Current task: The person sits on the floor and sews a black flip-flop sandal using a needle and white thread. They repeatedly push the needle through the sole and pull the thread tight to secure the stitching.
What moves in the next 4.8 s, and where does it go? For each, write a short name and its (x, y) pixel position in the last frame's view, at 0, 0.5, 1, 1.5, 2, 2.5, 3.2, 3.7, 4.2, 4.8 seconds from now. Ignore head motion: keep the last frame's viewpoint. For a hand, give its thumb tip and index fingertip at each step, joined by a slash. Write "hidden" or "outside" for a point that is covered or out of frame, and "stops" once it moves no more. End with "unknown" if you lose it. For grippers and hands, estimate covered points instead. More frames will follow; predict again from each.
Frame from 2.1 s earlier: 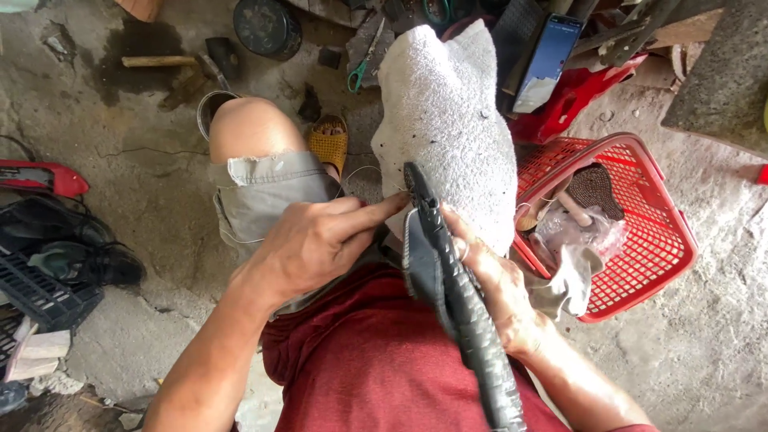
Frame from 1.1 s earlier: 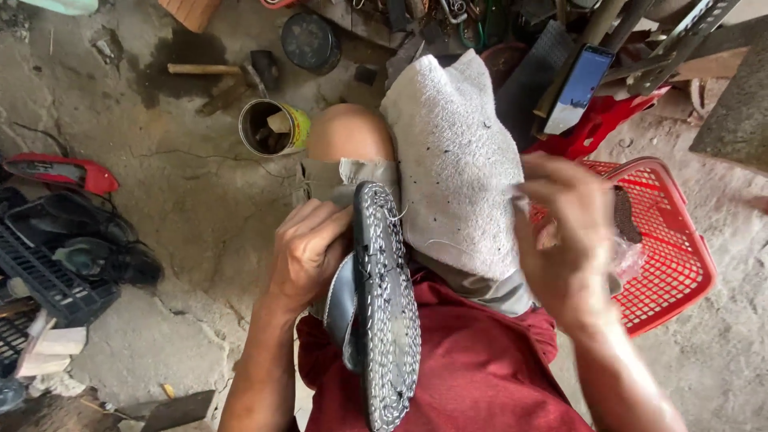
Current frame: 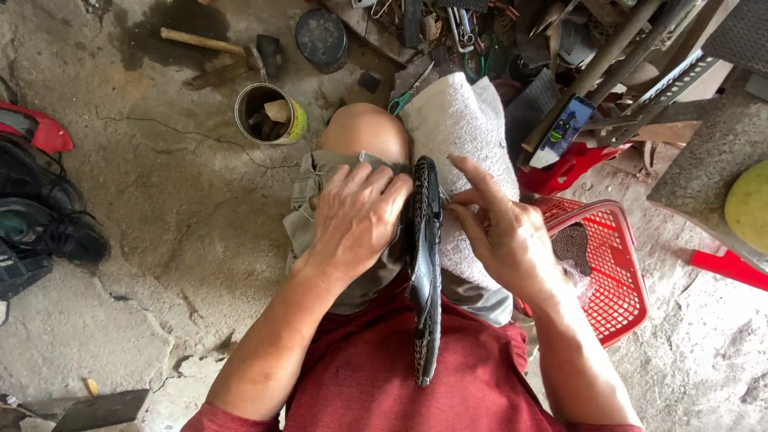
black flip-flop sandal: (426, 270) (433, 260) (431, 265) (436, 261) (458, 276) (481, 288) (473, 288) (442, 269) (442, 269) (450, 263)
sewing awl needle: (442, 200) (379, 188) (371, 225) (412, 222) (423, 222) (444, 211) (442, 212) (138, 283) (416, 229) (442, 207)
white thread: (445, 197) (394, 180) (382, 164) (396, 185) (420, 198) (441, 196) (314, 234) (300, 216) (322, 207) (322, 202)
left hand: (398, 190)/(406, 190) (399, 207)/(341, 203) (379, 197)/(370, 217) (404, 210)/(406, 212) (406, 204)/(398, 209) (417, 202)/(424, 190) (428, 219)/(417, 224) (179, 253)/(179, 254) (396, 215)/(412, 187) (417, 205)/(419, 197)
right hand: (455, 213)/(453, 156) (456, 188)/(427, 160) (472, 241)/(464, 221) (447, 271)/(456, 200) (478, 271)/(477, 215) (505, 286)/(505, 233) (494, 292)/(498, 233) (492, 271)/(480, 246) (584, 272)/(562, 291) (508, 270)/(499, 272)

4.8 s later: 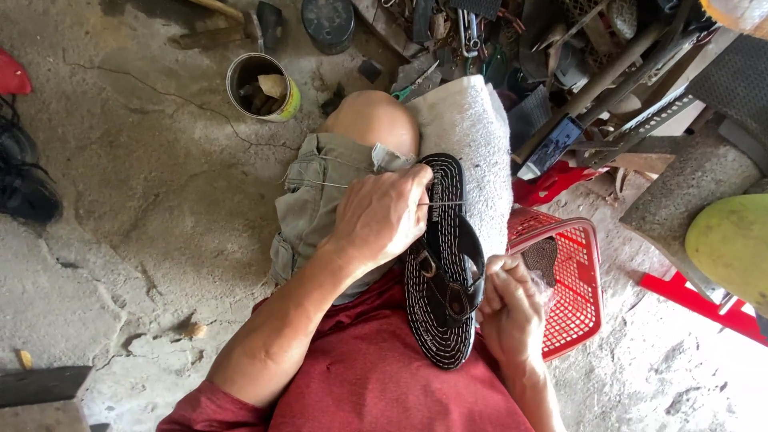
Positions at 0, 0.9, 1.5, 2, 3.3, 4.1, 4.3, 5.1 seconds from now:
black flip-flop sandal: (443, 260) (525, 232) (537, 239) (533, 240) (527, 259) (544, 244) (543, 247) (494, 297)
sewing awl needle: (442, 204) (446, 235) (461, 219) (472, 217) (438, 196) (473, 206) (474, 209) (467, 204)
white thread: (322, 184) (373, 186) stops
left hand: (417, 199)/(420, 190) (427, 228)/(444, 210) (424, 260)/(450, 220) (430, 253)/(462, 219) (464, 198)/(456, 185) (435, 236)/(459, 209) (432, 240)/(464, 210) (428, 222)/(463, 202)
right hand: (499, 272)/(491, 273) (525, 265)/(529, 259) (544, 259)/(562, 233) (542, 258)/(562, 233) (529, 305)/(535, 297) (546, 262)/(553, 239) (544, 265)/(571, 239) (515, 273)/(494, 285)

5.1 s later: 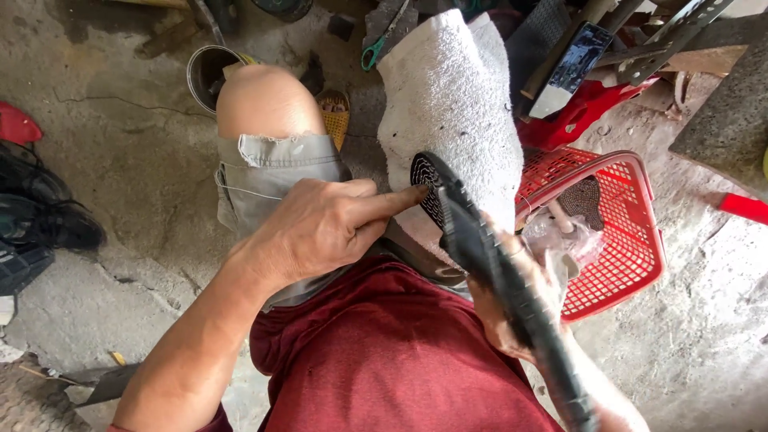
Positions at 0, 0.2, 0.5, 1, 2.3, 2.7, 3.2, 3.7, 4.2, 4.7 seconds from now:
black flip-flop sandal: (494, 276) (479, 282) (392, 298) (404, 310) (410, 270) (408, 264) (408, 264) (440, 244) (475, 255) (474, 238)
sewing awl needle: (426, 190) (424, 189) (411, 196) (386, 208) hidden (290, 176) (326, 192) (345, 214) (419, 233) (405, 225)
white thread: (252, 192) (252, 192) (406, 227) (417, 222) hidden (329, 161) (336, 161) (347, 164) (343, 159) (346, 169)
left hand: (383, 219)/(421, 189) (382, 218)/(421, 193) (343, 212)/(364, 199) (359, 204)/(375, 204) (361, 172)/(359, 155) (330, 193)/(257, 137) (335, 210)/(309, 188) (348, 216)/(335, 226) (406, 232)/(405, 234) (386, 223)/(373, 226)
right hand: (511, 250)/(491, 264) (461, 297)/(479, 234) (429, 301)/(420, 276) (436, 233)/(431, 221) (435, 210)/(411, 176) (434, 206)/(421, 163) (513, 308)/(501, 308) (462, 322)/(490, 249) (516, 328)/(546, 268) (529, 307)/(540, 252)

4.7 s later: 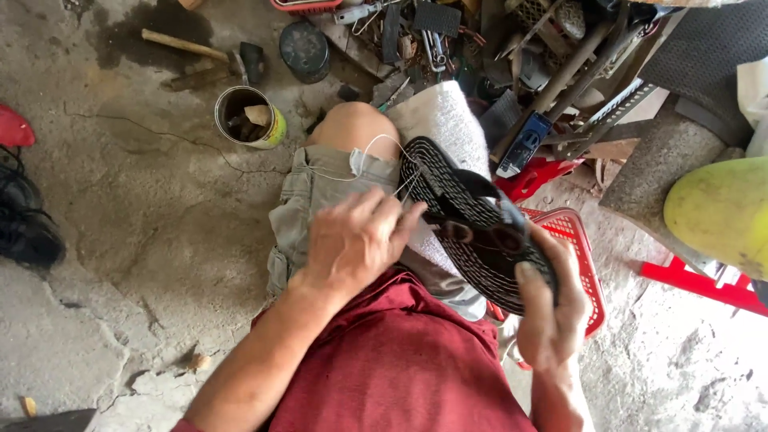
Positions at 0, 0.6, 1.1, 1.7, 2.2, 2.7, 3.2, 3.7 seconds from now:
black flip-flop sandal: (478, 228) (492, 235) (456, 227) (428, 253) (425, 244) (423, 252) (418, 267) (458, 245)
sewing awl needle: (432, 203) (425, 184) (134, 260) (179, 201) (414, 179) (418, 201) (427, 218) (437, 203)
white thread: (384, 162) (337, 172) (262, 191) (299, 169) (447, 187) (338, 162) (350, 166) (343, 170)
left hand: (415, 202)/(399, 211) (412, 208)/(415, 209) (82, 218)/(115, 239) (157, 162)/(157, 154) (386, 168)/(394, 169) (391, 192)/(406, 186) (400, 211)/(409, 210) (419, 205)/(423, 198)
right hand: (526, 273)/(531, 233) (542, 281)/(548, 232) (486, 283)/(496, 226) (568, 253)/(574, 241) (450, 191)/(444, 193) (493, 214)/(476, 235) (484, 261)/(469, 283) (481, 305)/(505, 312)

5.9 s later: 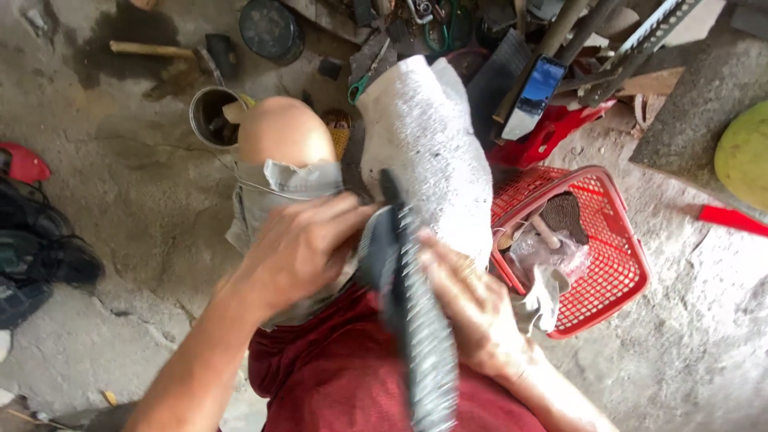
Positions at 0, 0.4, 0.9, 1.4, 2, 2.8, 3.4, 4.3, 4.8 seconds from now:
black flip-flop sandal: (412, 300) (362, 316) (386, 304) (399, 282) (392, 279) (401, 265) (406, 270) (466, 277) (422, 238)
sewing awl needle: hidden (389, 231) hidden hidden (315, 203) (380, 263) (388, 306) (429, 222) (99, 379)
white thread: (276, 190) (466, 216) (297, 192) (270, 180) (332, 192) (374, 205) (366, 221) (322, 187) (224, 277)
left hand: (363, 231)/(371, 222) (346, 243)/(348, 237) (350, 221)/(363, 215) (362, 201)/(368, 198) (326, 220)/(288, 210) (369, 230)/(365, 233) (370, 260)/(364, 270) (403, 209)/(397, 212) (76, 376)/(100, 385)
right hand: (422, 301)/(427, 259) (485, 228)/(503, 211) (445, 279)/(431, 273) (419, 235)/(406, 190) (425, 235)/(413, 199) (399, 373)/(427, 272) (424, 341)/(431, 262) (513, 350)/(489, 300) (446, 301)/(441, 266)

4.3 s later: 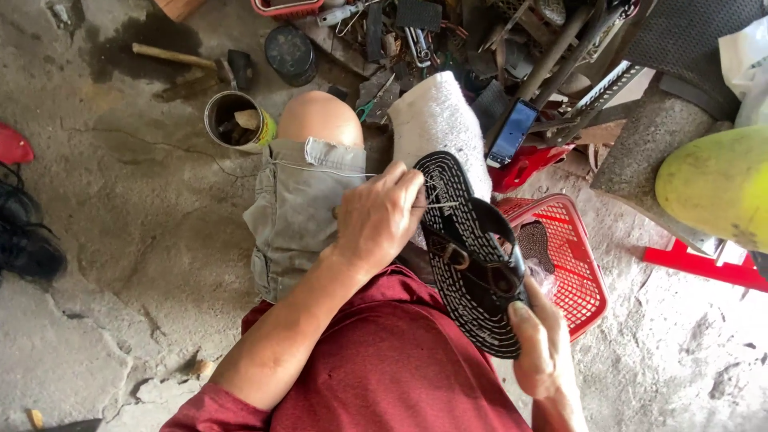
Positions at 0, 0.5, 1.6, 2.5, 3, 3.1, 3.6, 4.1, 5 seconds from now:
black flip-flop sandal: (470, 254) (436, 213) (496, 211) (502, 231) (447, 252) (438, 250) (392, 274) (404, 269) (410, 243)
sewing awl needle: (439, 205) (164, 273) (381, 174) (437, 173) (420, 172) (414, 172) (384, 198) hidden hidden
white thread: (342, 173) (271, 214) (340, 164) (340, 164) (340, 164) (340, 164) (420, 178) (338, 164) (325, 139)
left hand: (417, 193)/(413, 194) (147, 262)/(160, 281) (361, 214)/(368, 175) (405, 211)/(427, 172) (407, 190)/(424, 177) (400, 192)/(409, 184) (337, 210)/(369, 192) (363, 198)/(379, 189) (372, 182)/(379, 176)
right hand: (517, 307)/(491, 274) (464, 254)/(453, 237) (476, 246)/(484, 229) (504, 269)/(507, 261) (450, 280)/(464, 218) (438, 274)/(461, 216) (428, 199)/(432, 174) (422, 208)/(418, 186) (446, 199)/(425, 157)

